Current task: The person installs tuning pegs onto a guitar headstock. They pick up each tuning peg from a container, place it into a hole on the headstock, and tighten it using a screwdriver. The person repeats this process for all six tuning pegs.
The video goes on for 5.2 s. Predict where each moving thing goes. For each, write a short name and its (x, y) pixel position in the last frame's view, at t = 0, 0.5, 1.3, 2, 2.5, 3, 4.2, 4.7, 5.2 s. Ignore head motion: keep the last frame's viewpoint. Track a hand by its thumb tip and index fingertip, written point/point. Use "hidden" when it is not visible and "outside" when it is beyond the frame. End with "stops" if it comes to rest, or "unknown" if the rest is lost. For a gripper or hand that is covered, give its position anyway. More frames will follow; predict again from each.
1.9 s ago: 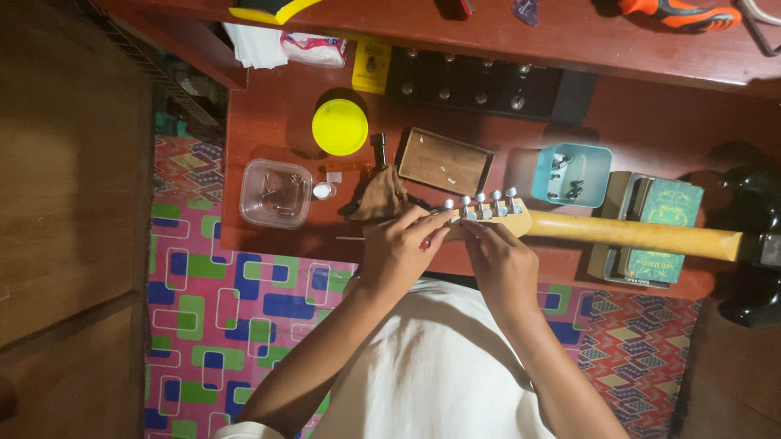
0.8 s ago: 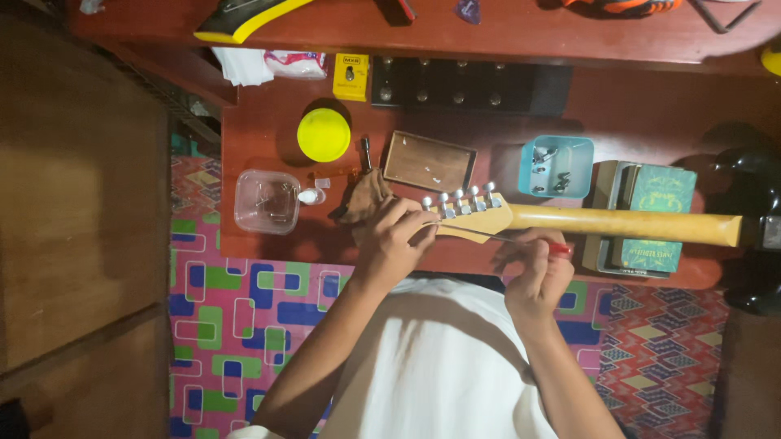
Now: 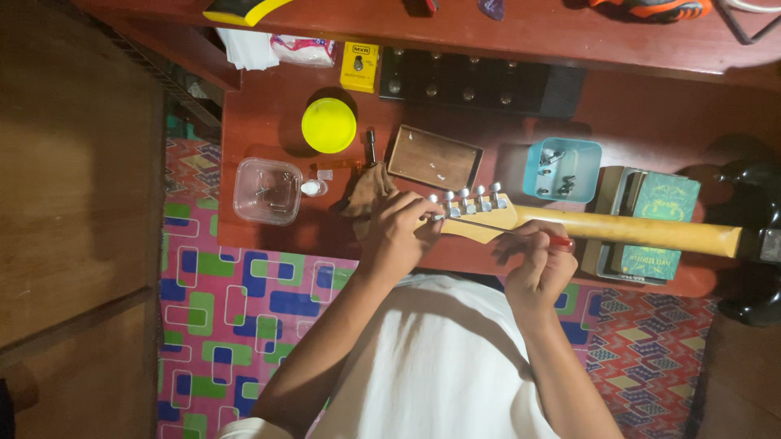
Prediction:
red-handled screwdriver: (519, 233) (517, 232) (500, 231) (497, 223) (496, 226) (490, 228) (486, 221) (497, 222) (490, 230)
left hand: (442, 221)/(442, 217) (439, 223)/(441, 216) (496, 239)/(498, 207) (506, 234)/(512, 222) (504, 242)/(516, 222) (513, 247)/(520, 230) (503, 251)/(508, 221) (503, 246)/(511, 232) (503, 252)/(508, 236)
right hand: (544, 236)/(516, 231) (538, 233)/(510, 233) (484, 226)/(485, 227) (486, 232)/(489, 226) (488, 226)/(502, 218) (475, 225)/(496, 220) (483, 215)/(503, 228) (511, 220)/(516, 240) (491, 228)/(501, 238)

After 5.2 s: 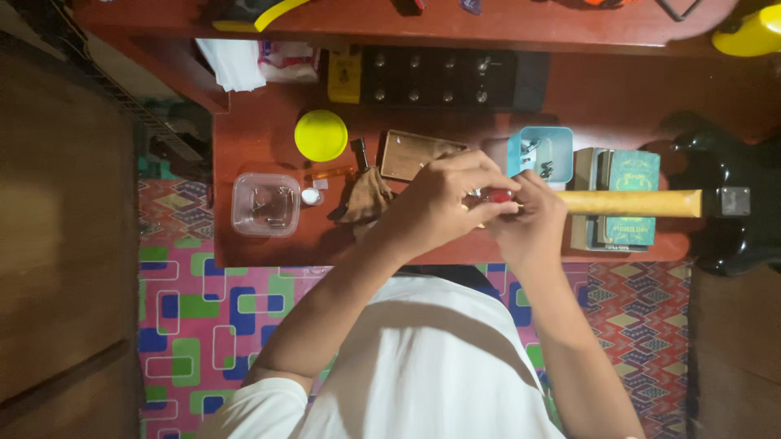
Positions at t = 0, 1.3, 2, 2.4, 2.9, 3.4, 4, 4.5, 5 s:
red-handled screwdriver: (494, 196) (419, 169) (411, 185) (410, 203) (392, 223) (393, 224) (389, 225) stops
chrome tuning peg: hidden hidden hidden (471, 179) (420, 206) (412, 204) (406, 204) stops
left hand: (512, 208)/(516, 192) (451, 161)/(437, 165) (440, 179)/(426, 168) (445, 179)/(440, 182) (424, 214)/(415, 204) (416, 218)/(407, 211) (413, 214)/(401, 210) (412, 210)/(400, 207) (416, 208)/(403, 206)
right hand: (491, 201)/(502, 208) (596, 166)/(584, 155) (544, 154)/(543, 154) (485, 185)/(471, 182) (427, 199)/(423, 199) (417, 208)/(409, 200) (407, 205)/(401, 197) (413, 212)/(405, 202) (410, 206)/(413, 197)

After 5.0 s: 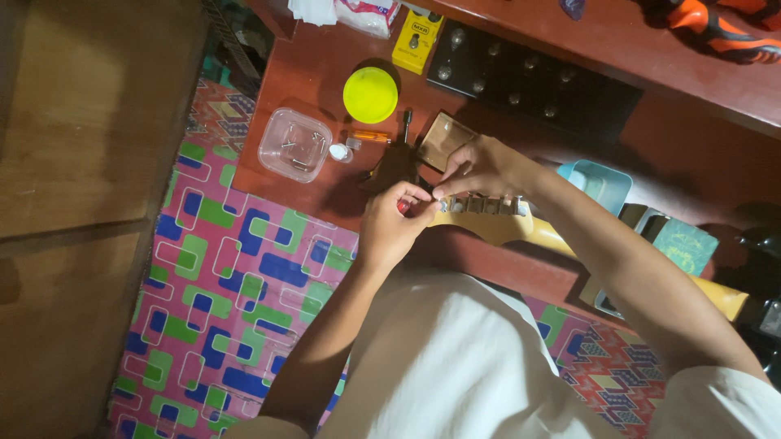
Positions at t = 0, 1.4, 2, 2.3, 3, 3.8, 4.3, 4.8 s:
red-handled screwdriver: (405, 206) (405, 205) (440, 244) (533, 286) (556, 285) (521, 294) (543, 293) (427, 271)
small metal tuner bushing: hidden hidden hidden hidden hidden hidden (572, 254) (471, 266)
left hand: (441, 204)/(429, 197) (439, 205)/(430, 198) (473, 232)/(464, 234) (553, 283)/(543, 283) (571, 281)/(561, 284) (542, 284)/(535, 293) (582, 273)/(590, 260) (464, 262)/(470, 262)
right hand: (435, 199)/(443, 190) (436, 193)/(443, 186) (648, 195)/(645, 185) (611, 211)/(586, 203) (569, 213)/(582, 225) (584, 215)/(578, 219) (575, 271)/(577, 249) (467, 273)/(471, 259)

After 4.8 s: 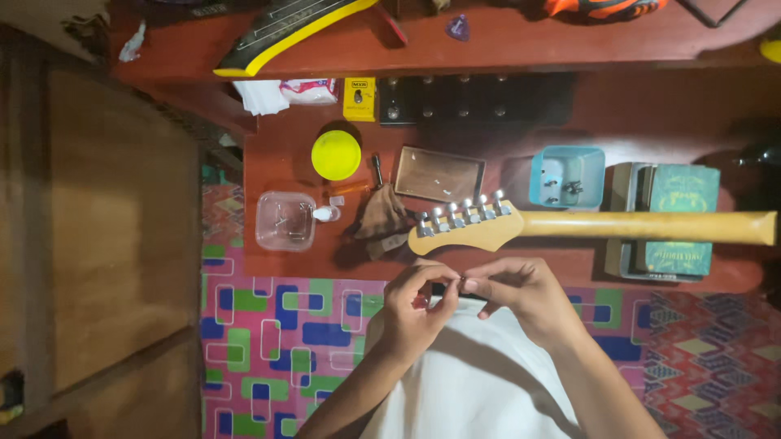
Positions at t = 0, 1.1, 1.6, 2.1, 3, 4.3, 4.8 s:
red-handled screwdriver: (421, 301) (403, 252) (404, 253) (401, 251) (533, 288) (488, 241) (486, 226)
left hand: (453, 281)/(457, 279) (414, 241)/(427, 226) (411, 248)/(428, 227) (417, 240)/(423, 228) (421, 251)/(418, 239) (426, 239)/(424, 229) (430, 241)/(426, 228)
right hand: (464, 289)/(465, 274) (443, 249)/(444, 237) (434, 249)/(442, 243) (440, 251)/(439, 240) (549, 284)/(515, 277) (513, 235)/(487, 245) (503, 214)/(481, 233)

